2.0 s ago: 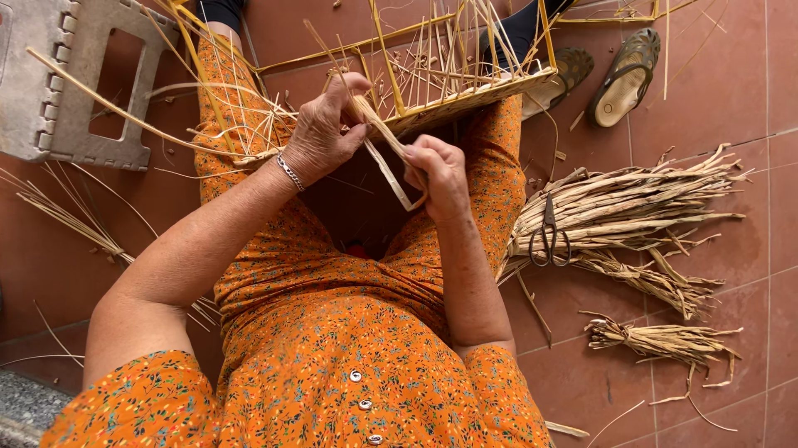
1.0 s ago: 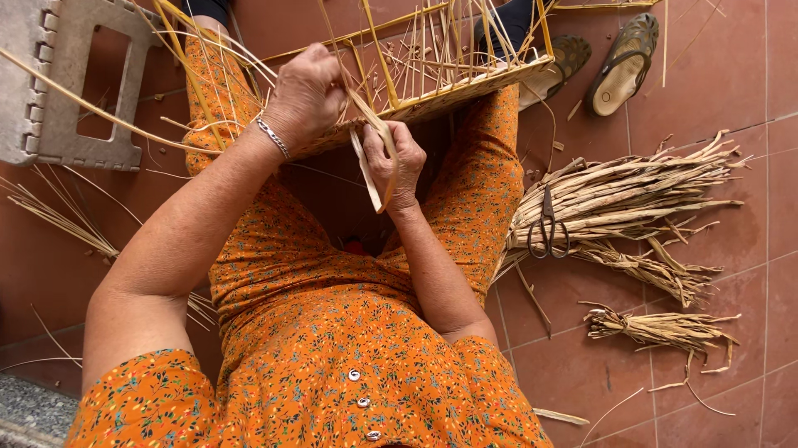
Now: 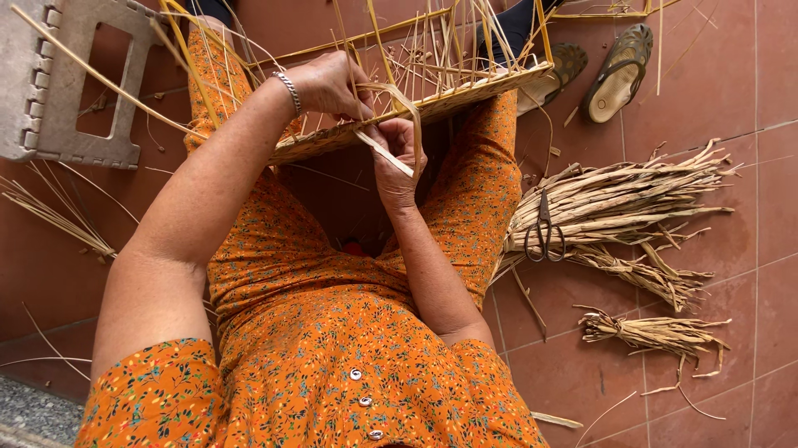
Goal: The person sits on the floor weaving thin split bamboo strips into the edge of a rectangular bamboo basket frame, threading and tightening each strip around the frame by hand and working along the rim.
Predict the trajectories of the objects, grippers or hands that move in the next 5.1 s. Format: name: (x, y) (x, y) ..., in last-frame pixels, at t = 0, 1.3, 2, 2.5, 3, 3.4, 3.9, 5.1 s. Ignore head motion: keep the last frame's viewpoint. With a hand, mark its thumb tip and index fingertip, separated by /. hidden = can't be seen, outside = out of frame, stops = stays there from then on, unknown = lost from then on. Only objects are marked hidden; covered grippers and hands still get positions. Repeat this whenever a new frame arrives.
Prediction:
flat tan weaving strip: (411, 131) (402, 129) (377, 137) (373, 149) (377, 152) (370, 133) (398, 138) (403, 182)
left hand: (373, 122)/(367, 114) (372, 117)/(387, 86) (371, 119)/(370, 120) (361, 112)/(363, 113) (358, 119)/(359, 115) (361, 117)/(361, 113) (362, 134)/(362, 116) (363, 116)/(364, 113)
right hand: (367, 111)/(379, 111) (373, 124)/(379, 119) (391, 189)/(385, 188) (368, 204)/(372, 192) (372, 150)/(375, 150) (382, 124)/(388, 122) (403, 125)/(415, 133) (431, 232)/(434, 223)

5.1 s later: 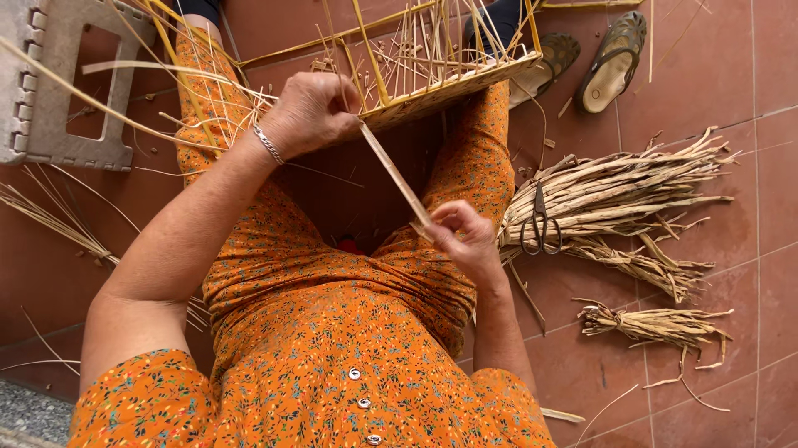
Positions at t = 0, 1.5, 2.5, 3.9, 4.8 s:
flat tan weaving strip: (397, 178) (382, 152) (395, 133) (378, 141) (389, 128)
left hand: (354, 112)/(355, 109) (353, 99)/(355, 96) (355, 90)/(360, 86) (374, 113)/(384, 104) (385, 115)/(382, 109)
right hand: (425, 227)/(429, 218) (385, 95)/(379, 91) (544, 39)/(563, 35) (377, 108)/(389, 108) (374, 117)/(388, 104)

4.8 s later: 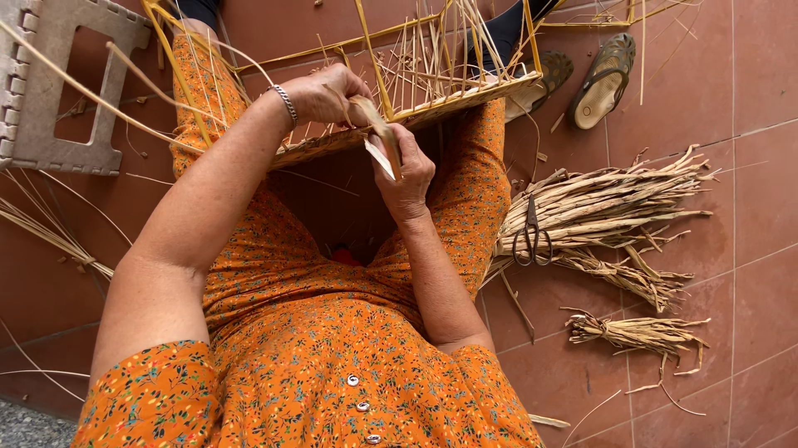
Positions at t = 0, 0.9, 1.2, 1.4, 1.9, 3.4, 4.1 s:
flat tan weaving strip: (387, 139) (436, 163) (428, 158) (432, 164) (433, 158) (398, 158) (362, 137)
left hand: (383, 126)/(379, 120) (355, 128)/(378, 120) (364, 144)/(373, 120) (367, 124)/(365, 120) (369, 119)/(365, 120) (383, 107)/(386, 88) (383, 120)/(378, 100)
right hand: (373, 129)/(387, 116) (509, 201)/(511, 201) (441, 168)/(447, 140) (392, 140)/(401, 140) (405, 138)/(421, 148) (417, 125)/(400, 152) (381, 145)/(383, 131)

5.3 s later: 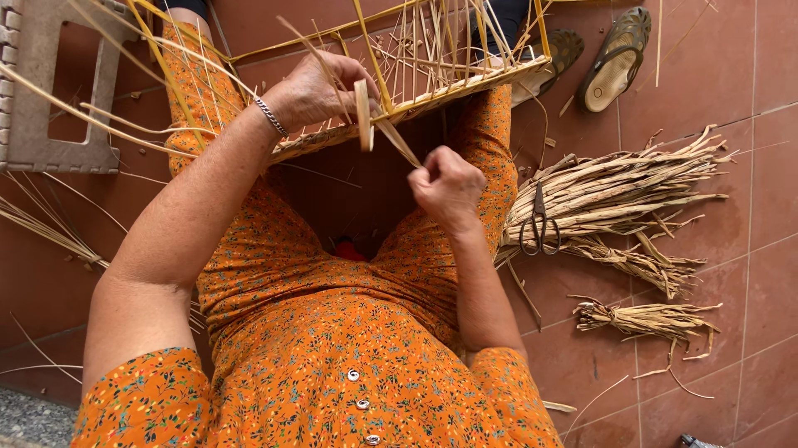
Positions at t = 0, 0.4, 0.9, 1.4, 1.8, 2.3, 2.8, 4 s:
flat tan weaving strip: (380, 127) (436, 165) (423, 156) (429, 153) (465, 151) (408, 123) (365, 81) (361, 89)
left hand: (377, 103)/(376, 99) (350, 115)/(379, 98) (369, 117)/(369, 101) (376, 122)/(367, 119) (356, 116)/(370, 99) (381, 94)/(381, 59) (369, 101)/(368, 91) (380, 114)/(376, 103)
right hand: (427, 170)/(430, 171) (501, 215)/(503, 217) (411, 144)/(415, 141) (431, 148)/(440, 160) (488, 171)/(481, 150) (425, 114)/(417, 144) (391, 137)/(398, 120) (374, 114)/(389, 120)

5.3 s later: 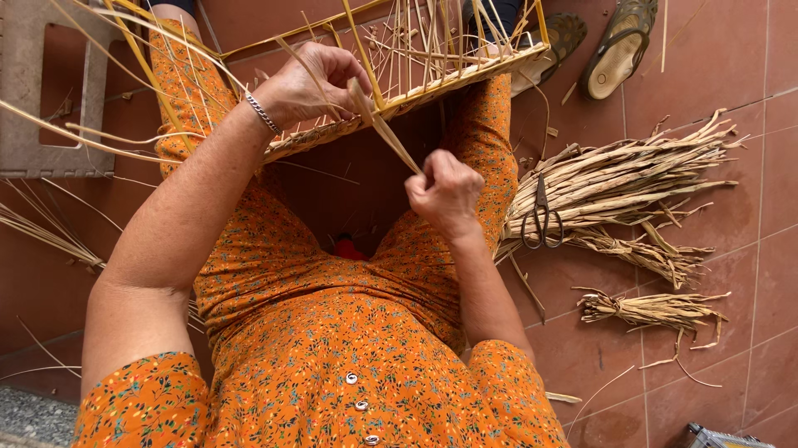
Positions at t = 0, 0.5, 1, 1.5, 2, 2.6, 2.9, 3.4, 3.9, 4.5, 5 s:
flat tan weaving strip: (387, 131) (411, 148) (424, 146) (439, 153) (444, 143) (375, 85) (387, 74) (401, 86) (391, 74) (394, 155) (388, 146)
left hand: (371, 100)/(370, 94) (360, 113)/(363, 105) (369, 125)/(361, 105) (368, 116)/(365, 111) (368, 69)/(369, 64) (384, 71)/(393, 59) (377, 86)/(379, 79) (382, 96)/(388, 84) (382, 97)/(379, 91) (382, 99)/(390, 92) (379, 116)/(379, 95)
right hand: (431, 175)/(436, 177) (446, 167)/(449, 142) (422, 143)/(432, 153) (456, 160)/(452, 161) (472, 155)/(463, 151) (428, 104)/(414, 100) (393, 128)/(396, 107) (395, 129)/(387, 103) (382, 112)/(393, 105) (409, 211)/(409, 210) (388, 150)/(394, 139)

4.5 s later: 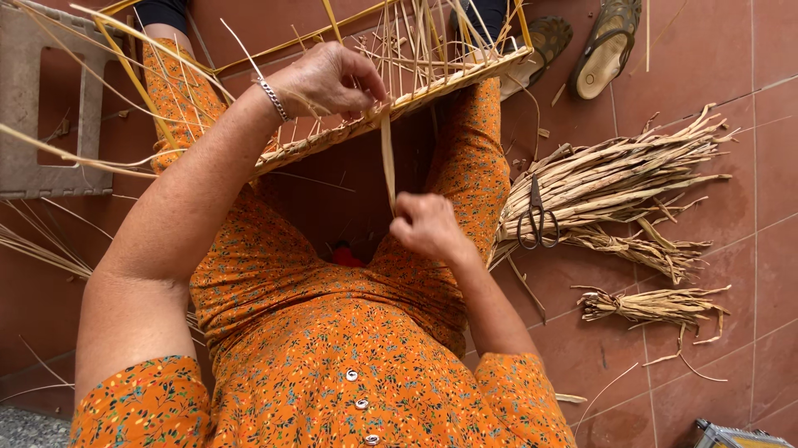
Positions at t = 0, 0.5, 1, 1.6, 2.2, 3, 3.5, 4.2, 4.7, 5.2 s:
flat tan weaving strip: (388, 162) (381, 153) (406, 148) (427, 156) (417, 157) (379, 94) (370, 95) (374, 81) (377, 86) (432, 152)
left hand: (374, 107)/(382, 100) (371, 124)/(371, 104) (370, 120)/(369, 111) (294, 38)/(298, 29) (344, 53)/(351, 49) (374, 82)/(379, 76) (377, 117)/(371, 94) (373, 100)/(371, 96) (380, 99)/(375, 101) (376, 113)/(380, 108)
right hand: (405, 216)/(405, 215) (382, 157)/(388, 146) (422, 153)/(417, 160) (526, 200)/(538, 205) (437, 176)/(432, 164) (421, 108)/(407, 113) (382, 112)/(393, 111) (381, 109)/(390, 104) (391, 122)/(395, 125) (483, 191)/(481, 195)

